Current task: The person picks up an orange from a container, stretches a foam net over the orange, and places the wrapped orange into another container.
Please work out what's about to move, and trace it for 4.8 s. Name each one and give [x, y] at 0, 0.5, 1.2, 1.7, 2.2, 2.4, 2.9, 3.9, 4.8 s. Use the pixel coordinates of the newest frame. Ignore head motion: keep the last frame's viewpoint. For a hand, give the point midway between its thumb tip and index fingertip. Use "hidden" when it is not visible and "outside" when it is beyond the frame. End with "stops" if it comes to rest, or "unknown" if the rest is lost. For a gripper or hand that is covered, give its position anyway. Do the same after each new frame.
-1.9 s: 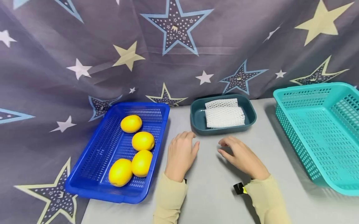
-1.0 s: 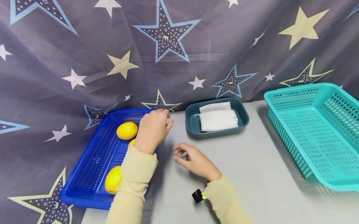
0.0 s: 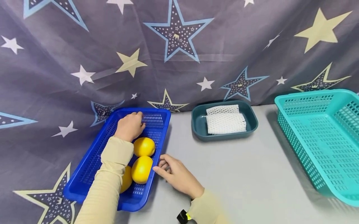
orange: hidden hidden [134, 127] [134, 129] [133, 121] [135, 118] [146, 120] [177, 141] [189, 144]
left hand: [139, 120] [135, 118] [133, 127] [133, 128] [131, 121] [133, 118] [146, 119] [179, 138] [190, 140]

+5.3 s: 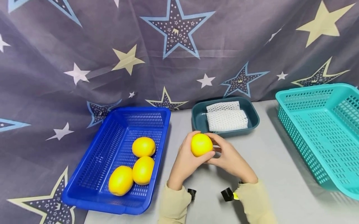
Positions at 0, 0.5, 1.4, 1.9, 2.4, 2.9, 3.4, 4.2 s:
orange: [201, 145] [218, 151] [219, 153] [218, 154] [218, 154] [218, 154] [217, 154] [220, 157]
white foam net sleeve: [228, 120] [228, 120] [228, 120] [228, 120] [228, 120] [228, 120] [225, 121] [214, 125]
left hand: [202, 141] [216, 147] [216, 150] [216, 151] [215, 151] [216, 152] [215, 152] [208, 140]
right hand: [198, 147] [214, 151] [216, 153] [218, 153] [229, 134] [232, 121] [232, 122] [224, 131]

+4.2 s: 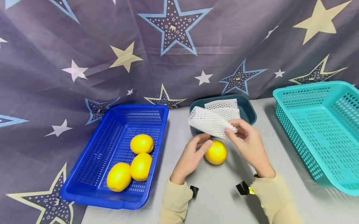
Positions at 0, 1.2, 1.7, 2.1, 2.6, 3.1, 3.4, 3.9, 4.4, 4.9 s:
white foam net sleeve: [211, 123] [205, 142] [219, 148] [220, 152] [219, 153] [218, 145] [216, 145] stops
left hand: [205, 137] [195, 130] [207, 138] [206, 137] [210, 139] [203, 138] [203, 139] [201, 140] [199, 142] [199, 145]
right hand: [221, 128] [213, 143] [218, 139] [219, 135] [220, 136] [220, 135] [219, 137] [219, 139] stops

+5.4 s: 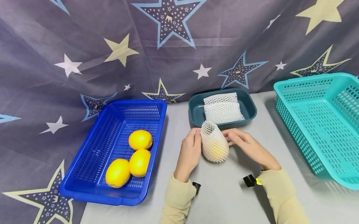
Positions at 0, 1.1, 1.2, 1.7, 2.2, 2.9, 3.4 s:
orange: [217, 150] [216, 148] [216, 148] [216, 141] [217, 136] [220, 136] [226, 134]
white foam net sleeve: [214, 143] [216, 147] [216, 147] [216, 141] [217, 138] [220, 138] [225, 136]
left hand: [198, 130] [209, 149] [209, 149] [209, 140] [208, 134] [210, 134] [216, 132]
right hand: [219, 134] [218, 150] [218, 150] [217, 144] [218, 135] [216, 136] [221, 133]

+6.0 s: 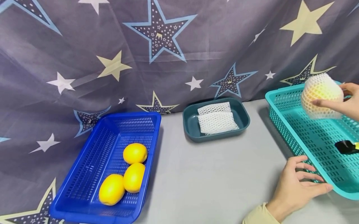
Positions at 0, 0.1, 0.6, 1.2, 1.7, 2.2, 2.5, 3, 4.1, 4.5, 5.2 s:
orange: [321, 96] [317, 100] [301, 117] [299, 116] stops
white foam net sleeve: [322, 96] [317, 100] [302, 118] stops
left hand: [309, 170] [309, 169] [301, 163] [300, 162] [300, 162] [289, 157] [256, 142] [230, 134] [213, 128] [195, 116] [137, 119]
right hand: [319, 95] [315, 99] [300, 117] [300, 115] [300, 105] [283, 113] [268, 122] [243, 132] [216, 146] [207, 150] [170, 157]

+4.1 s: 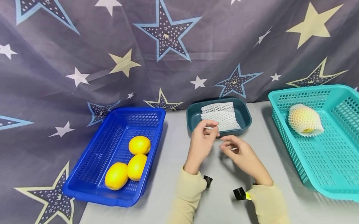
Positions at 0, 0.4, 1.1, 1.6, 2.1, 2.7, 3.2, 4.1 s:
orange: [140, 146] [140, 146] [140, 146] [140, 146] [141, 145] [143, 144] [142, 142] [143, 127]
left hand: [213, 126] [195, 113] [142, 114] [133, 128] [135, 141] [140, 142] [138, 140] [139, 124]
right hand: [215, 143] [207, 147] [171, 151] [149, 161] [144, 163] [145, 163] [145, 163] [146, 160]

